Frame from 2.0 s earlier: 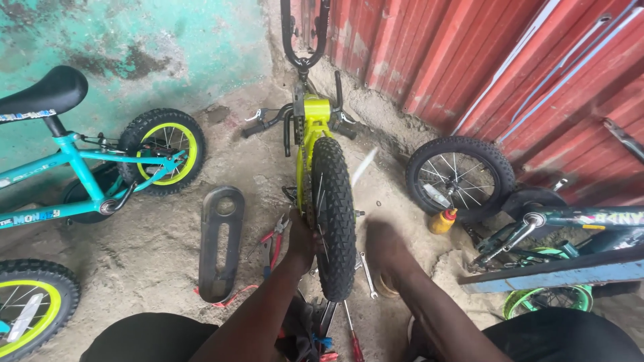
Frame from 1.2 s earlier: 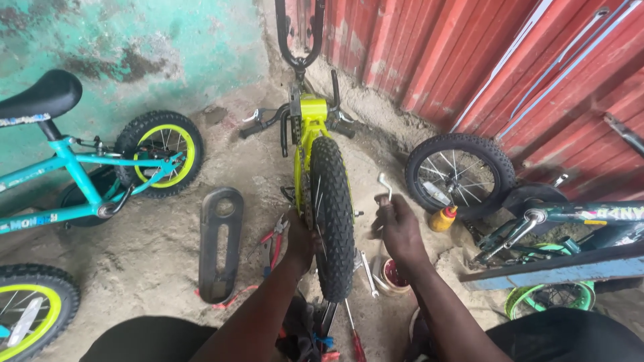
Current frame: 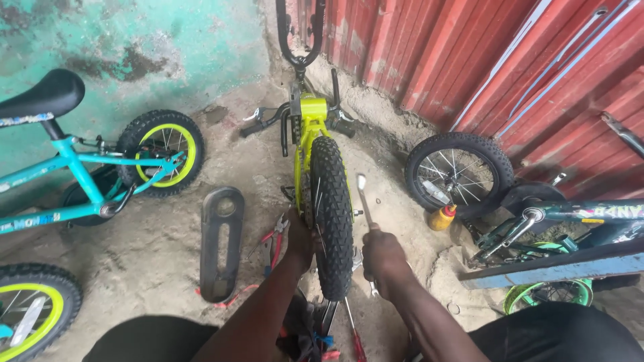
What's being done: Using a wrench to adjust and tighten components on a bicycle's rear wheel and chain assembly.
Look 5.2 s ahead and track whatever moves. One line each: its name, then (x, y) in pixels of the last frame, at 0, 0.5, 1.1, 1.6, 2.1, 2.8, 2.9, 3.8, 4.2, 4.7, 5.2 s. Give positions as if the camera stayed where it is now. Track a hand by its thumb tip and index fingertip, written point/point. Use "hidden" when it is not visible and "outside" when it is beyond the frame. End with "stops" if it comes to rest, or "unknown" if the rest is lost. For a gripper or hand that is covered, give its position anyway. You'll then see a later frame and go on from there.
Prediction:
silver offset ring wrench: (367, 216) (402, 230) (376, 203) (376, 208) (377, 214) (392, 231) (400, 236) (386, 244) (384, 253) (366, 258) (368, 265)
left hand: (295, 210)/(315, 222) (298, 208)/(314, 224) (298, 207)/(315, 224) (296, 207)/(320, 223) (297, 209)/(321, 226) (295, 208)/(318, 227) (295, 210)/(316, 226) (284, 206)/(295, 220) (304, 186)/(308, 197) (294, 204)/(297, 215) (301, 206)/(312, 218)
right hand: (373, 234)/(363, 246) (405, 200)/(392, 204) (380, 210)/(370, 209) (398, 177)/(405, 182) (386, 221)/(384, 225) (409, 228)/(404, 234) (420, 234)/(413, 236) (375, 216)/(372, 216) (387, 214)/(372, 226) (367, 221)/(355, 231) (361, 216)/(353, 225)

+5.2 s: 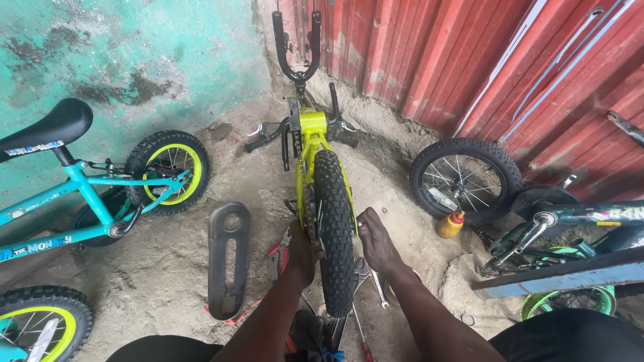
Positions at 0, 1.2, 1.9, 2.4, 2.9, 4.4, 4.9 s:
silver offset ring wrench: (373, 269) (370, 262) (371, 259) (363, 236) (364, 240) (366, 242) (369, 244)
left hand: (304, 212)/(317, 223) (299, 220)/(310, 226) (301, 220)/(312, 227) (301, 219)/(312, 224) (300, 220)/(313, 225) (297, 226)/(301, 222) (296, 228)/(301, 223)
right hand: (364, 220)/(357, 229) (362, 218)/(353, 231) (372, 221)/(362, 241) (368, 223)/(358, 236) (368, 225)/(356, 243) (370, 243)/(358, 263) (370, 242)/(364, 270)

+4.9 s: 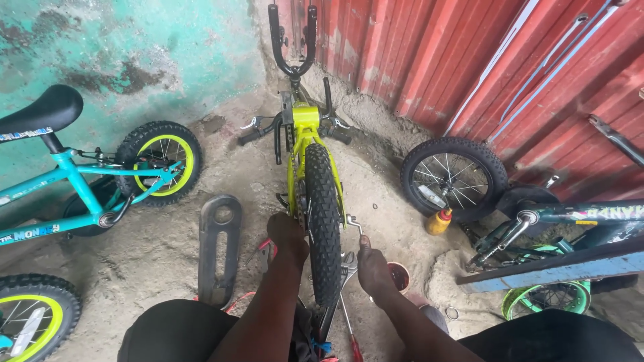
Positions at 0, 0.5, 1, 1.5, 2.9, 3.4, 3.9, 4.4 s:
silver offset ring wrench: (362, 241) (383, 251) (365, 250) (368, 247) (373, 242) (372, 245) (366, 244) (364, 231)
left hand: (291, 225)/(296, 221) (294, 228)/(292, 231) (301, 226)/(295, 228) (297, 220)/(295, 221) (285, 216)/(296, 213) (286, 213)/(295, 209) (285, 220)/(295, 219) (286, 220)/(294, 218)
right hand: (364, 239)/(357, 267) (388, 246)/(371, 274) (371, 240)/(359, 264) (365, 246)/(360, 267) (377, 241)/(370, 268) (377, 243)/(362, 268) (371, 239)/(360, 261) (373, 228)/(359, 237)

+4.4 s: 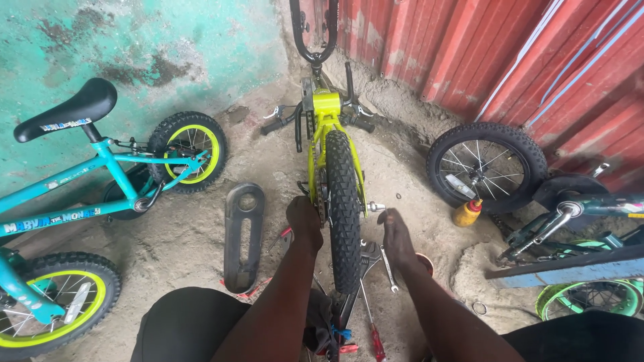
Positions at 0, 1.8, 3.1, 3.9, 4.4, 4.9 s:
silver offset ring wrench: (384, 217) (388, 257) (291, 192) (295, 169) (298, 171) (301, 168)
left hand: (305, 204)/(313, 203) (318, 266)/(315, 262) (296, 186)/(298, 195) (304, 162)/(305, 177) (306, 164)/(310, 178) (308, 164)/(310, 181)
right hand: (393, 214)/(378, 224) (391, 280)/(394, 277) (381, 172)/(376, 177) (352, 152)/(350, 163) (341, 160)/(339, 161) (344, 168)/(356, 169)

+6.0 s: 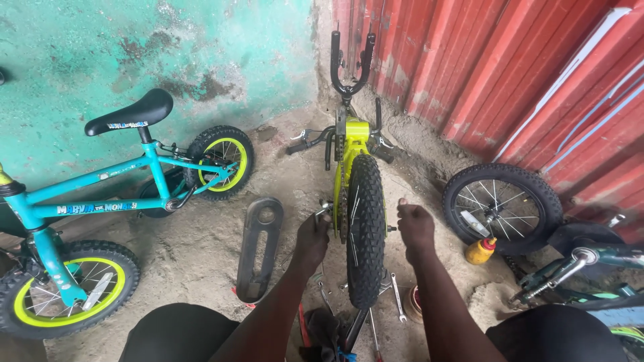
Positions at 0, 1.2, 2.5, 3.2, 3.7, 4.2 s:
silver offset ring wrench: (319, 215) (324, 234) (314, 173) (317, 180) (313, 185) (320, 195)
left hand: (324, 211)/(329, 223) (323, 230)/(330, 243) (319, 197)/(330, 200) (333, 198)/(334, 196) (333, 200)/(336, 194) (325, 283)/(319, 284)
right hand: (404, 200)/(401, 212) (392, 211)/(385, 219) (391, 209)/(384, 218) (366, 309)/(381, 276) (343, 300)/(351, 288) (396, 300)/(389, 298)

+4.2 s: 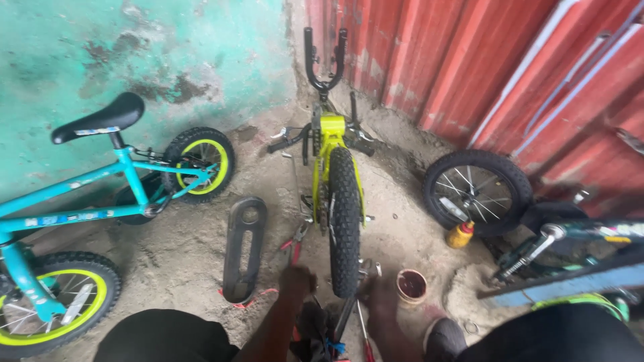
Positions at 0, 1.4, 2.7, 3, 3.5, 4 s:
silver offset ring wrench: (297, 186) (297, 186) (285, 164) (287, 203) (291, 271) (295, 259)
left hand: (308, 275)/(302, 277) (284, 231)/(292, 236) (287, 192)/(290, 182) (293, 210)/(306, 217) (299, 208)/(309, 214) (287, 164)/(302, 177)
right hand: (375, 284)/(369, 283) (345, 309)/(343, 307) (346, 306)/(343, 306) (342, 311)/(349, 307) (329, 283)/(357, 253) (324, 208)/(368, 182)

